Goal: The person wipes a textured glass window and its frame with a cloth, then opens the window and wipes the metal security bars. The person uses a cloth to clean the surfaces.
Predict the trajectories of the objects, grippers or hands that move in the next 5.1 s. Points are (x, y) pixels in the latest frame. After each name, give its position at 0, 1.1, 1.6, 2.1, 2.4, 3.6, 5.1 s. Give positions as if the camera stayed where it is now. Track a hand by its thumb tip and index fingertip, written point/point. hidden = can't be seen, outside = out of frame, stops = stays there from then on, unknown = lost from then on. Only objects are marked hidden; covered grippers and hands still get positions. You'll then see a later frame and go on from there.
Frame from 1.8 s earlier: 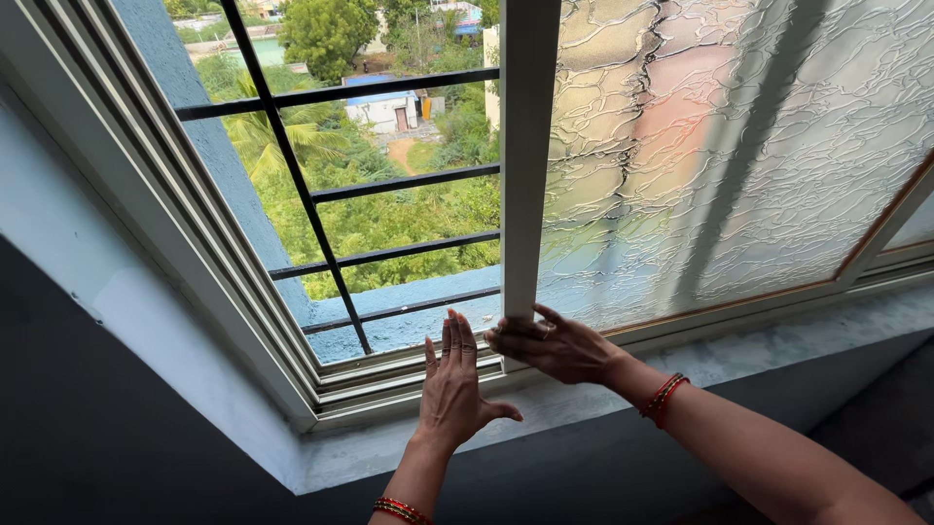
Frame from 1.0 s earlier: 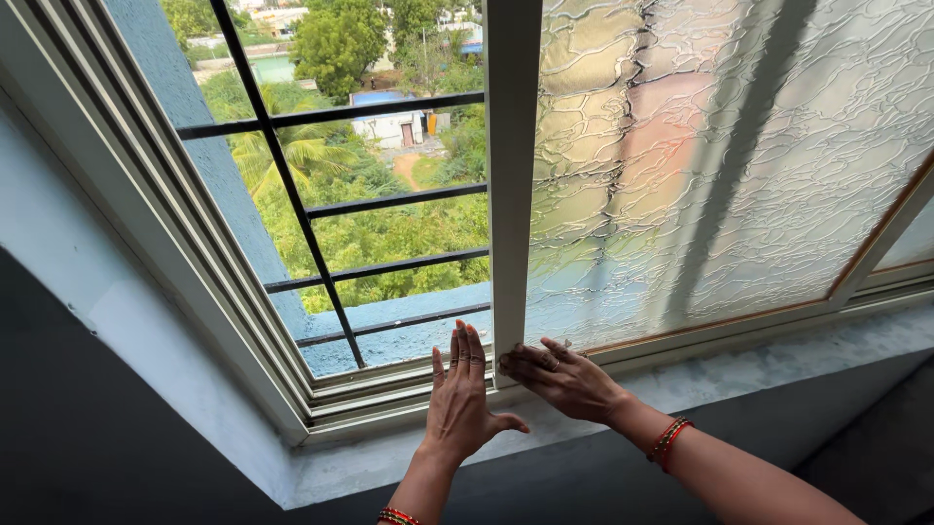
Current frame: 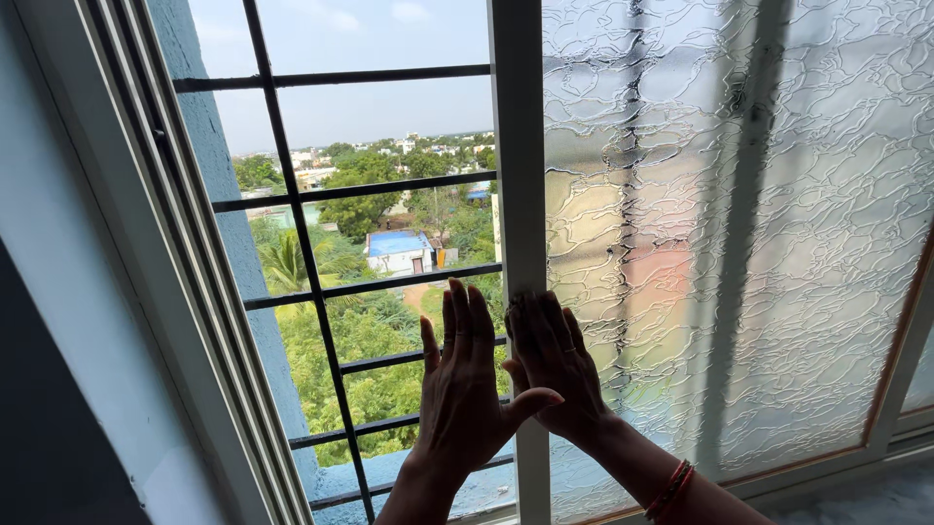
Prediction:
small crumpled cloth: (528, 314) (503, 83) outside (483, 67) (499, 124) (515, 410) outside
left hand: (559, 402)/(469, 293) (555, 259)/(501, 193) (547, 266)/(502, 210) (539, 262)/(475, 211) (498, 308)/(424, 236) (467, 422)/(492, 370) (441, 522)/(465, 453)
right hand: (505, 360)/(515, 306) (504, 140)/(480, 76) outside (453, 132)/(463, 110) (478, 181)/(461, 164) (509, 448)/(495, 415) outside

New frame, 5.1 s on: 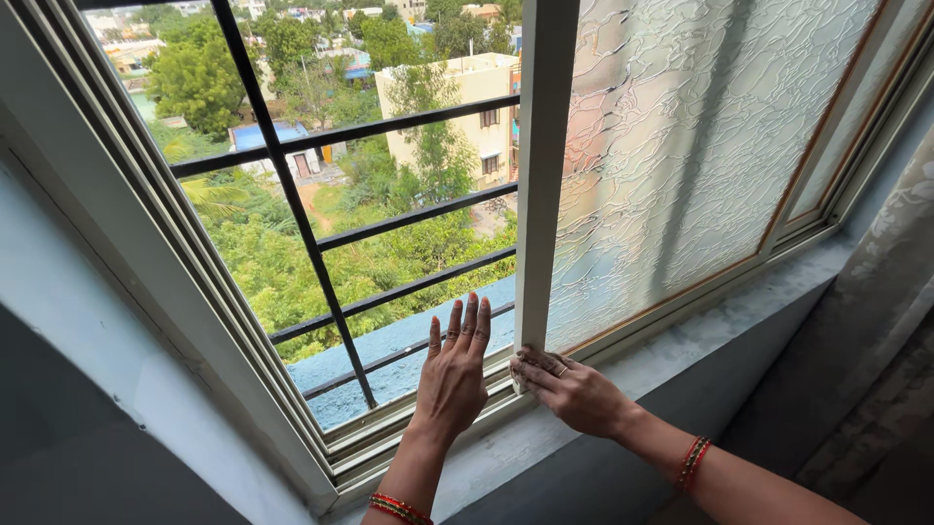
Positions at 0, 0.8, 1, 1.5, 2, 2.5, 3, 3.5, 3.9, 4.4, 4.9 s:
small crumpled cloth: (527, 369) (544, 266) (560, 185) outside (611, 102) outside outside outside outside outside outside
textured glass sliding window panel: (686, 153) (686, 153) (686, 153) (686, 153) (686, 153) outside outside outside stops
left hand: (464, 368)/(481, 301) (534, 215)/(517, 146) (567, 212)/(554, 136) (565, 103)/outside outside outside outside outside outside outside outside
right hand: (532, 389)/(509, 367) (535, 285)/(523, 253) (554, 217)/(548, 176) outside (612, 150)/(613, 83) outside outside outside outside outside (833, 16)/outside

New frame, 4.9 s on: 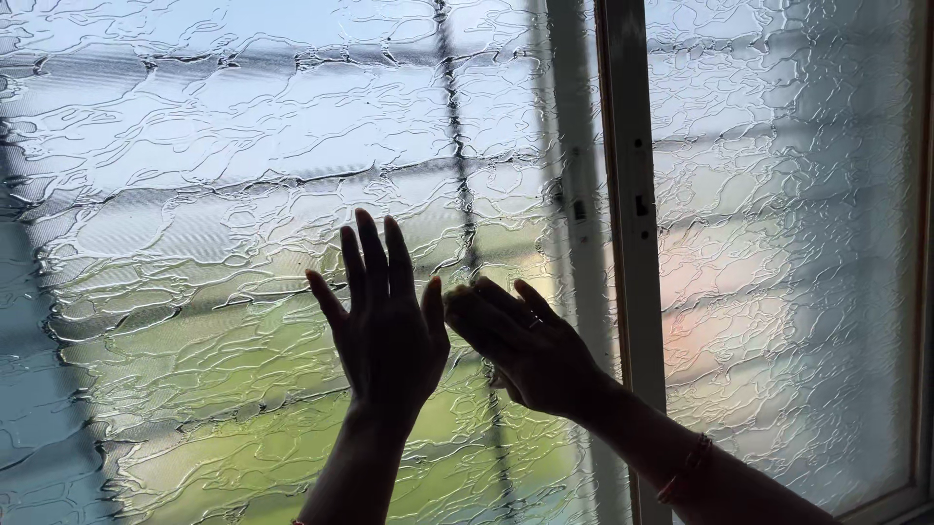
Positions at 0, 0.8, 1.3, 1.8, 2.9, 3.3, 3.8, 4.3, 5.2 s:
small crumpled cloth: (470, 315) (617, 201) (626, 193) (633, 30) (708, 18) (752, 95) (785, 75) (885, 52) outside
left hand: (437, 279)/(385, 220) (435, 284)/(388, 225) (440, 282)/(393, 224) (534, 254)/(481, 203) (665, 140)/(668, 77) (651, 154)/(671, 86) (656, 143)/(650, 102) (808, 126)/(782, 76) (795, 133)/(782, 86)
right hand: (492, 344)/(455, 302) (616, 236)/(610, 177) (619, 229)/(618, 178) (619, 56)/outside (684, 49)/outside (730, 117)/(761, 69) (773, 96)/(779, 45) (871, 68)/(896, 19) (919, 34)/outside

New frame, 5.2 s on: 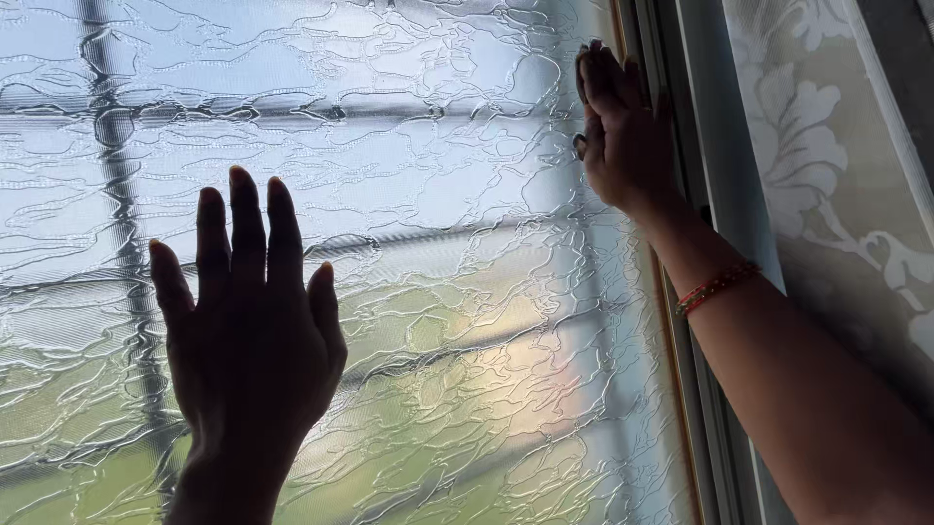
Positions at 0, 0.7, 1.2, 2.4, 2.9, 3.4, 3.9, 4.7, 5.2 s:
small crumpled cloth: (593, 90) (604, 187) (604, 184) outside (282, 314) outside outside outside outside
textured glass sliding window panel: (343, 262) (434, 303) (418, 319) outside stops
left hand: (327, 270)/(272, 186) (446, 292)/(416, 225) (553, 351)/(521, 293) (526, 382)/(508, 326) outside outside outside outside outside
right hand: (581, 112)/(574, 52) (594, 218)/(603, 164) (601, 220)/(596, 170) outside (306, 375)/(268, 306) outside outside outside outside

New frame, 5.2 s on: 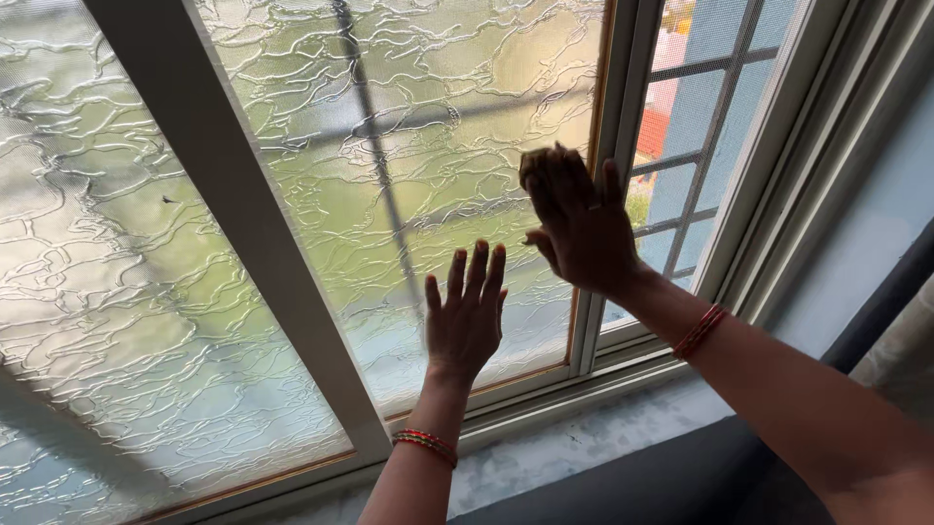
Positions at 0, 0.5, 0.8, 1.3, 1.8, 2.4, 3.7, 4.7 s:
small crumpled cloth: (540, 175) (538, 303) (541, 188) (503, 331) (476, 391) (413, 420) (563, 305) (584, 379)
left hand: (504, 289)/(499, 248) (502, 363)/(477, 324) (467, 289)/(440, 247) (474, 387)/(455, 346) (452, 434)/(443, 387) (423, 439)/(363, 404) (519, 346)/(504, 301) (545, 379)/(562, 332)
right hand: (526, 237)/(530, 176) (558, 319)/(523, 303) (540, 241)/(536, 185) (524, 345)/(492, 333) (493, 413)/(459, 399) (431, 430)/(396, 413) (578, 332)/(554, 307) (606, 400)/(581, 385)

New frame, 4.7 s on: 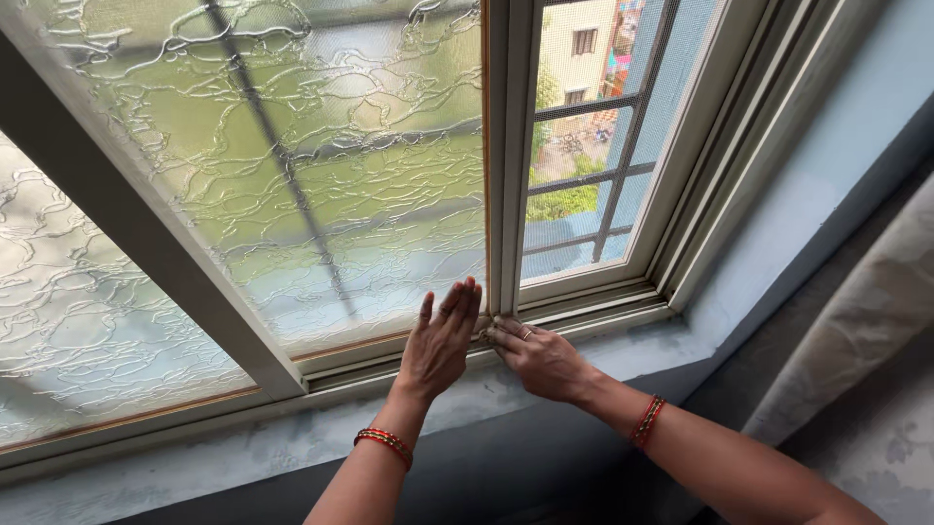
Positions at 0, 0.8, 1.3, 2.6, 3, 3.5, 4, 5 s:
small crumpled cloth: (498, 334) (510, 248) outside outside outside outside outside outside
textured glass sliding window panel: (314, 168) (314, 168) (314, 168) outside outside outside outside outside
left hand: (457, 332)/(476, 286) (462, 226)/(457, 170) outside (402, 53)/outside (87, 26)/outside (77, 8)/outside outside outside
right hand: (517, 356)/(495, 340) (518, 258)/(500, 216) outside outside outside outside (332, 37)/outside outside

